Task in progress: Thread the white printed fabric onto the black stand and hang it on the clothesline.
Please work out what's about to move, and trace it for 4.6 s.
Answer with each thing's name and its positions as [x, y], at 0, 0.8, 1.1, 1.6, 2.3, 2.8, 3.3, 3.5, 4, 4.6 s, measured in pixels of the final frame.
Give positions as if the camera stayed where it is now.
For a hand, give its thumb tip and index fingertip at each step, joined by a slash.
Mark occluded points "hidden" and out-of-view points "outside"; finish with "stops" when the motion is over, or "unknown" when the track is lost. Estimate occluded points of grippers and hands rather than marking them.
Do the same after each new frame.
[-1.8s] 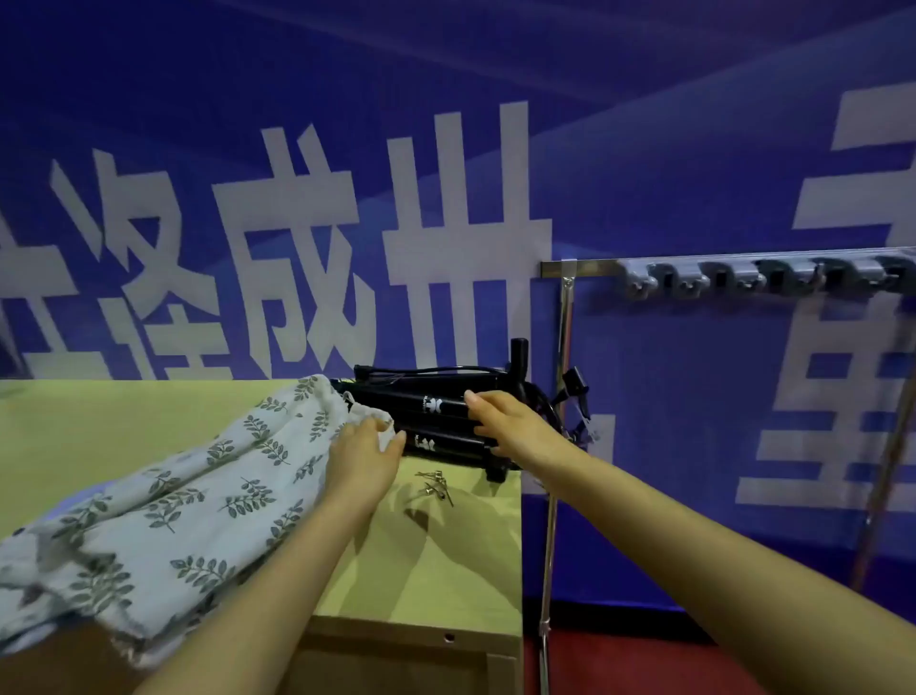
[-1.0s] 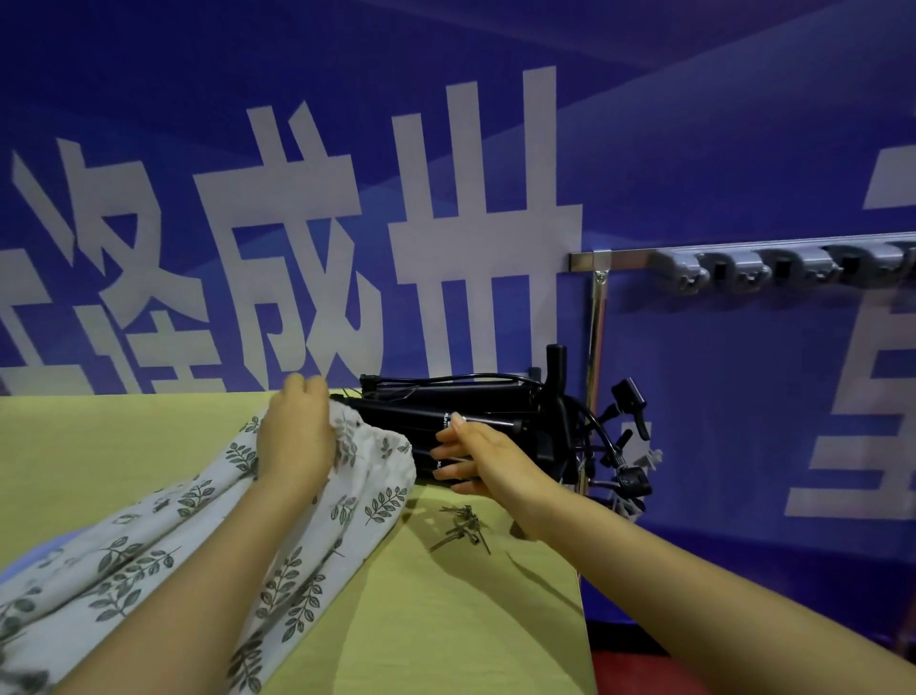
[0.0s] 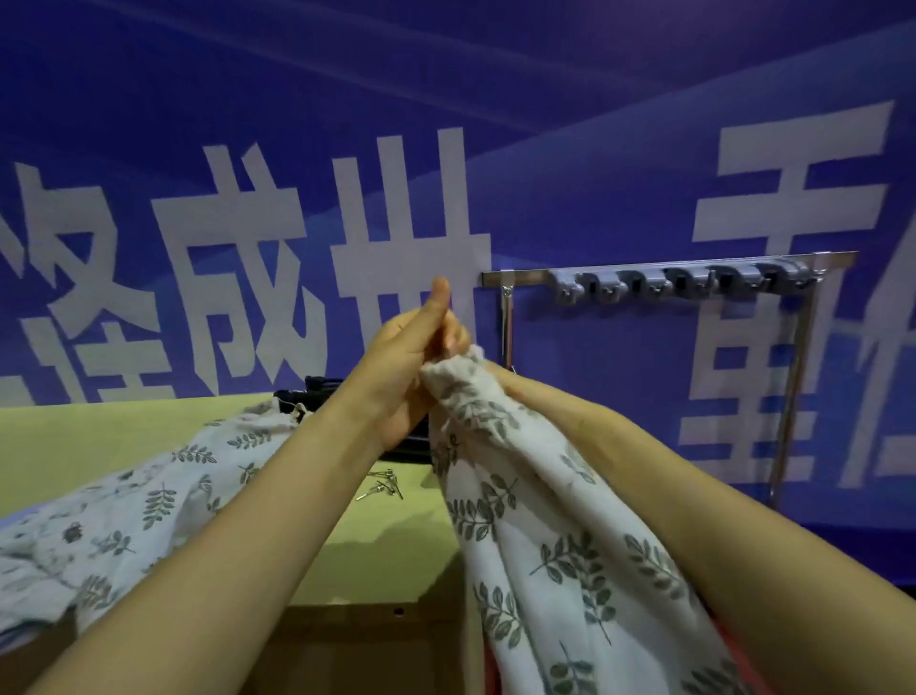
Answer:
white leaf-print drawstring bag: [565, 552] [479, 603] [449, 663] [358, 691] [363, 634] [366, 640] [372, 643] [374, 648] outside [372, 616]
left hand: [452, 278]/[453, 350] [422, 446]/[412, 447] [394, 536]/[404, 532] [314, 513]/[337, 527] [322, 486]/[357, 514] [325, 486]/[358, 514] [341, 496]/[367, 511] [351, 503]/[372, 498] [317, 586]/[361, 534] [330, 482]/[353, 488]
right hand: [457, 366]/[439, 427] [450, 523]/[463, 537] [469, 565]/[451, 560] [392, 534]/[405, 542] [396, 472]/[407, 469] [408, 477]/[406, 474] [419, 481]/[419, 482] [379, 469]/[379, 466] [379, 619]/[385, 609] [397, 388]/[403, 375]

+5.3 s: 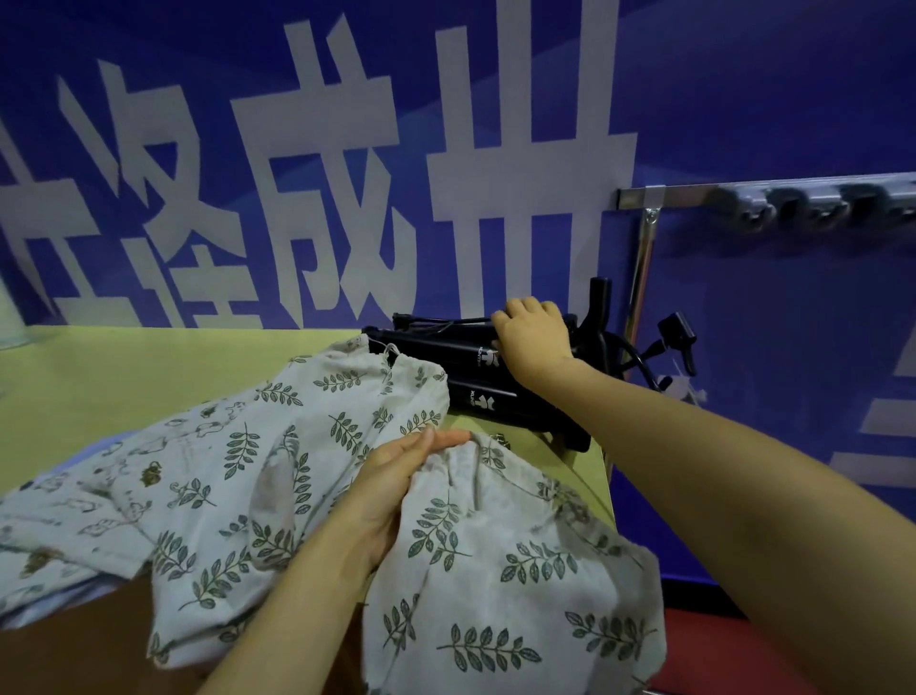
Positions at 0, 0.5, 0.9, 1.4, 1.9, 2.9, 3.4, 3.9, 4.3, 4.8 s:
white leaf-print drawstring bag: [508, 595] [507, 592] [503, 597] [538, 653] outside outside outside outside outside outside
black hand pump with T-handle: [479, 330] [499, 312] [508, 294] [498, 404] [552, 395] [788, 356] [875, 328] [616, 242] [432, 259] [572, 303]
left hand: [441, 430]/[467, 440] [437, 428]/[464, 435] [441, 396]/[472, 420] [437, 356]/[468, 394] [476, 369]/[509, 402] [631, 367]/[637, 410] [855, 448]/[792, 387] [647, 338]/[638, 330] [489, 286]/[480, 330] [624, 385]/[582, 382]
right hand: [496, 339]/[500, 319] [518, 312]/[542, 303] [539, 305]/[559, 277] [560, 417]/[558, 371] [627, 358]/[583, 364] [793, 258]/[786, 260] [875, 282]/[792, 277] [626, 504]/[576, 497] [598, 664]/[607, 664] [913, 402]/outside

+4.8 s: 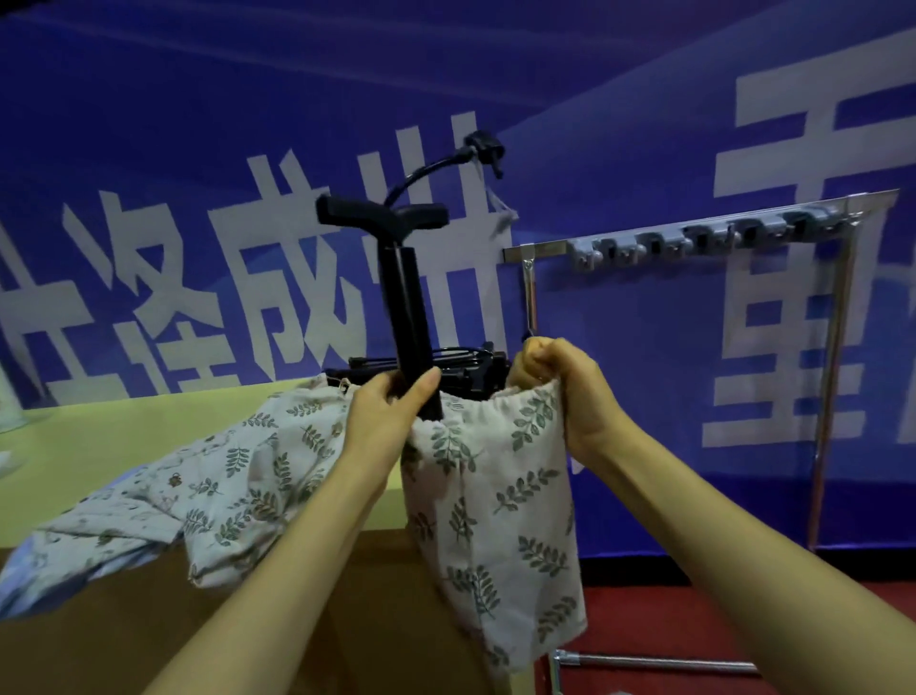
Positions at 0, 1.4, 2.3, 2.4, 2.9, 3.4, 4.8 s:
white leaf-print drawstring bag: [494, 516] [584, 499] [589, 433] [588, 430] [575, 415] [601, 370] [606, 358]
black hand pump with T-handle: [409, 330] [541, 388] [548, 369] [547, 367] [574, 402] [613, 412] [585, 399]
left hand: [435, 365]/[430, 371] [583, 395]/[566, 379] [588, 365]/[565, 354] [584, 360]/[561, 352] [561, 377]/[571, 356] [579, 358]/[585, 350] [585, 318]/[584, 328]
right hand: [530, 352]/[556, 374] [620, 348]/[595, 383] [620, 314]/[616, 313] [617, 312]/[612, 314] [616, 279]/[610, 280] [595, 266]/[592, 269] [595, 276]/[593, 270]

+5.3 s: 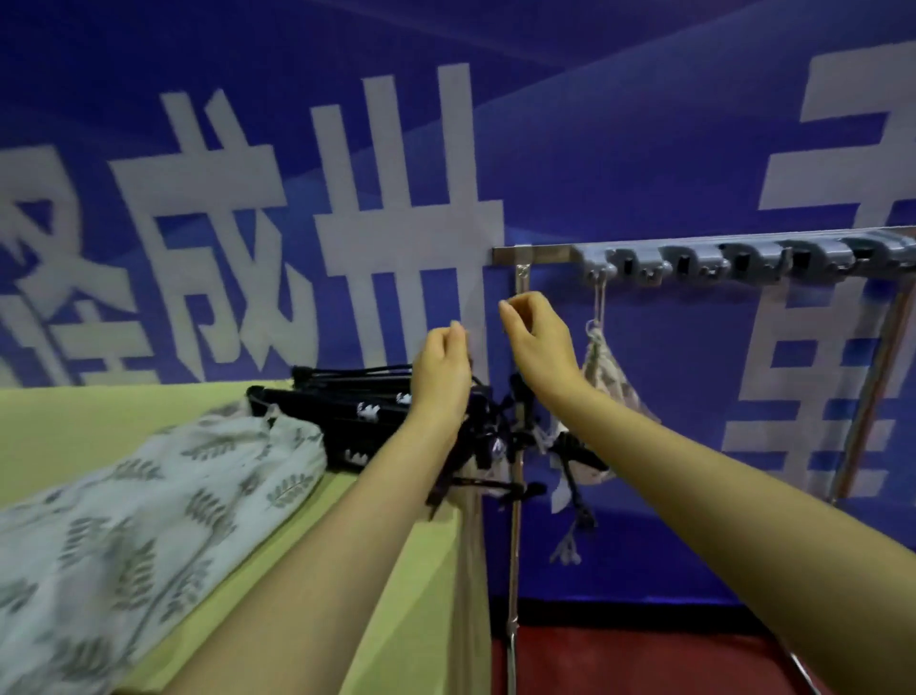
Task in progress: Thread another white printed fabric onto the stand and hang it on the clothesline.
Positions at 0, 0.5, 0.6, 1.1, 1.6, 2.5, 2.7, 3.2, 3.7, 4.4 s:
white leaf-print drawstring bag: [157, 530] [157, 530] [162, 533] [219, 527] [316, 524] [603, 556] [560, 548] [566, 526] [509, 607] [498, 631]
left hand: [455, 319]/[472, 334] [244, 436]/[223, 430] [252, 457]/[224, 454] [161, 412]/[165, 426] [180, 301]/[206, 316] [621, 379]/[624, 400] [560, 411]/[555, 441] [495, 468]/[486, 480] [428, 512]/[414, 540] [328, 556]/[331, 588]
right hand: [504, 302]/[502, 312] [286, 415]/[298, 421] [278, 422]/[292, 429] [255, 422]/[306, 404] [219, 323]/[191, 342] [614, 446]/[605, 445] [619, 411]/[609, 382] [576, 413]/[547, 396] [497, 530]/[496, 532] [360, 521]/[378, 515]

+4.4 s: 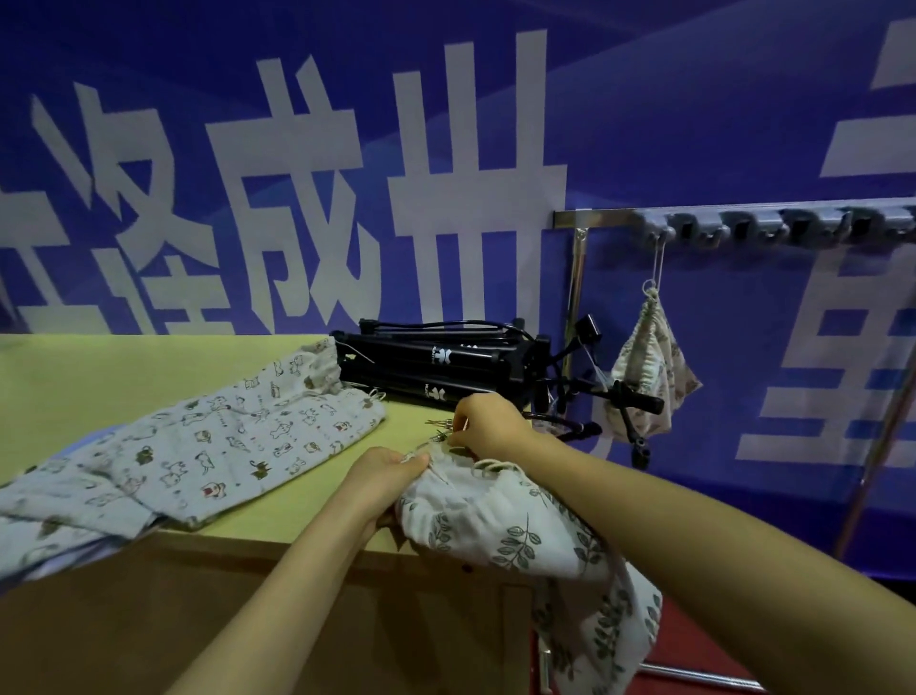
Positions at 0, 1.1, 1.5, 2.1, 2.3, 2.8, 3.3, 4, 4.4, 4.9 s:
white leaf-print drawstring bag: [551, 552] [655, 544] [646, 575] [553, 507] [554, 503] [552, 501] [555, 502] [554, 507] [560, 513] [572, 510]
black hand pump with T-handle: [432, 355] [432, 355] [432, 355] [433, 354] [433, 354] [434, 353] [433, 355] [447, 331] [397, 286] [455, 277]
left hand: [427, 459]/[428, 486] [554, 376]/[562, 409] [530, 406]/[534, 441] [473, 391]/[481, 418] [473, 384]/[479, 406] [466, 386]/[479, 411] [468, 375]/[484, 406] [470, 384]/[486, 397] [481, 383]/[493, 370] [483, 326]/[495, 338]
right hand: [448, 437]/[461, 435] [669, 452]/[693, 461] [635, 428]/[642, 442] [483, 383]/[489, 357] [491, 378]/[476, 368] [487, 388]/[486, 381] [492, 374]/[490, 360] [507, 356]/[519, 330] [492, 354]/[497, 322] [548, 320]/[549, 292]

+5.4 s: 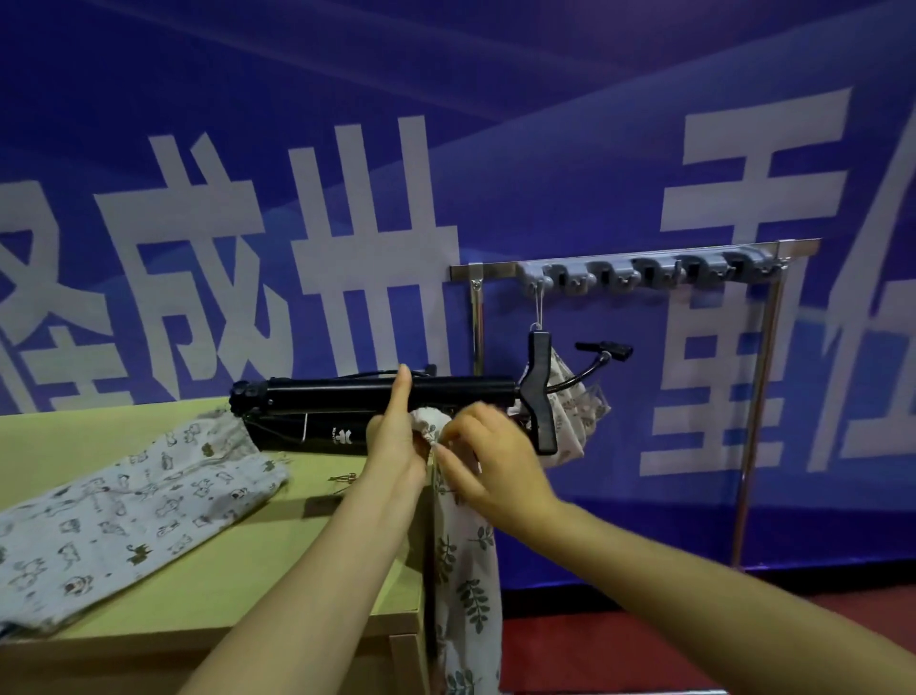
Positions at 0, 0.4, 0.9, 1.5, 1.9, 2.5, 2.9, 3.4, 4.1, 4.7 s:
white leaf-print drawstring bag: [467, 566] [466, 564] [451, 559] [451, 560] [461, 555] [464, 601] [460, 580] [462, 557] [469, 546] [458, 544]
black hand pump with T-handle: [401, 394] [427, 392] [496, 380] [533, 362] [579, 337] [564, 359] [520, 334] [437, 347] [391, 332] [333, 331]
left hand: [413, 365]/[430, 400] [433, 383]/[447, 408] [377, 375]/[388, 407] [406, 412]/[408, 411] [409, 438]/[422, 385] [426, 468]/[437, 391] [424, 468]/[424, 387] [448, 383]/[429, 348] [410, 355]/[415, 346] [351, 336]/[353, 359]
right hand: [430, 446]/[439, 435] [474, 367]/[459, 374] [549, 344]/[546, 359] [518, 343]/[514, 351] [532, 317]/[551, 314] [494, 348]/[517, 340] [447, 340]/[473, 332] [506, 366]/[490, 352] [498, 466]/[500, 467] [499, 394]/[489, 454]

